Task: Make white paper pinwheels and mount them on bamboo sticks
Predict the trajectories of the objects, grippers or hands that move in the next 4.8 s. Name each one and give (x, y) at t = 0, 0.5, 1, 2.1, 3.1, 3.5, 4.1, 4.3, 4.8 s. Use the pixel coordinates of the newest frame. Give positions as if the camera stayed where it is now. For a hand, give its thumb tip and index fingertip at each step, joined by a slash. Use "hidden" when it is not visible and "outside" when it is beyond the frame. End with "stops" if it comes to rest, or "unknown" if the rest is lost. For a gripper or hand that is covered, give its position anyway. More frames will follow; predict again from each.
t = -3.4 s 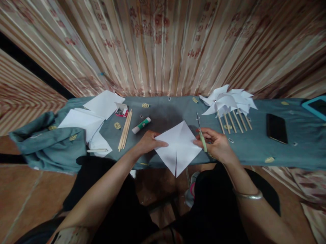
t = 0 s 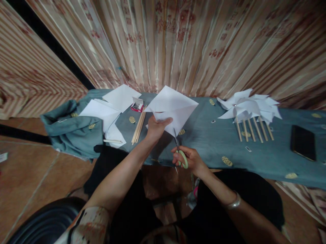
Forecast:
white paper square with diagonal slits: (171, 110) (172, 111) (173, 112) (172, 111) (173, 112) (175, 114) stops
left hand: (173, 119)/(167, 114) (174, 120)/(168, 116) (175, 121)/(169, 116) (174, 120)/(169, 117) (174, 121)/(169, 117) (175, 123)/(170, 119) stops

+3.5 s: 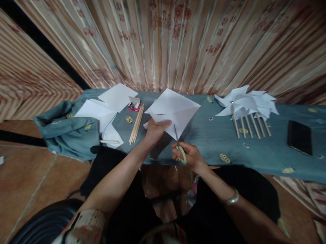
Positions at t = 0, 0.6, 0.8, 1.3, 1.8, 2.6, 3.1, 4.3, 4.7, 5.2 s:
white paper square with diagonal slits: (172, 113) (172, 112) (172, 113) (172, 114) (175, 116) (177, 117) (177, 118) (167, 111) (184, 130) (191, 142)
scissors with light green handles: (179, 144) (179, 145) (179, 145) (180, 144) (181, 144) (182, 144) (182, 143) (191, 148) (220, 131) (214, 130)
left hand: (172, 122)/(167, 117) (173, 122)/(167, 117) (172, 122)/(167, 117) (173, 124)/(169, 118) (175, 126)/(171, 120) (176, 127)/(172, 123) (176, 127)/(172, 124) (168, 120)/(163, 114) (179, 137)/(176, 130) (185, 137)/(184, 136)
right hand: (172, 150)/(172, 149) (171, 150)/(172, 149) (171, 150)/(173, 149) (172, 149)/(174, 149) (172, 148)/(175, 148) (172, 147)/(175, 148) (172, 146)/(174, 147) (186, 153)/(186, 155) (215, 130)/(209, 132) (204, 134)/(203, 133)

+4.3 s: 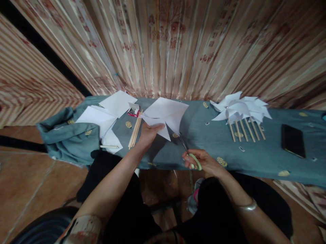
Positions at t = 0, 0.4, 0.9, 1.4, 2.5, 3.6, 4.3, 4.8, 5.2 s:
white paper square with diagonal slits: (165, 117) (182, 135) (188, 146) (185, 128) (165, 114) (165, 115) (165, 115) (168, 118) (168, 117)
scissors with light green handles: (188, 152) (216, 135) (210, 135) (207, 129) (184, 147) stops
left hand: (166, 125)/(161, 119) (177, 142)/(174, 135) (182, 142)/(181, 141) (175, 132)/(177, 132) (154, 115)/(157, 110) (155, 116)/(158, 112) (155, 115)/(156, 111) (158, 118)/(160, 116) (157, 118)/(160, 116)
right hand: (184, 157)/(184, 160) (211, 135)/(206, 137) (200, 139)/(200, 137) (197, 129)/(197, 129) (182, 148)/(174, 154) (182, 150)/(176, 154) (178, 152)/(175, 155) stops

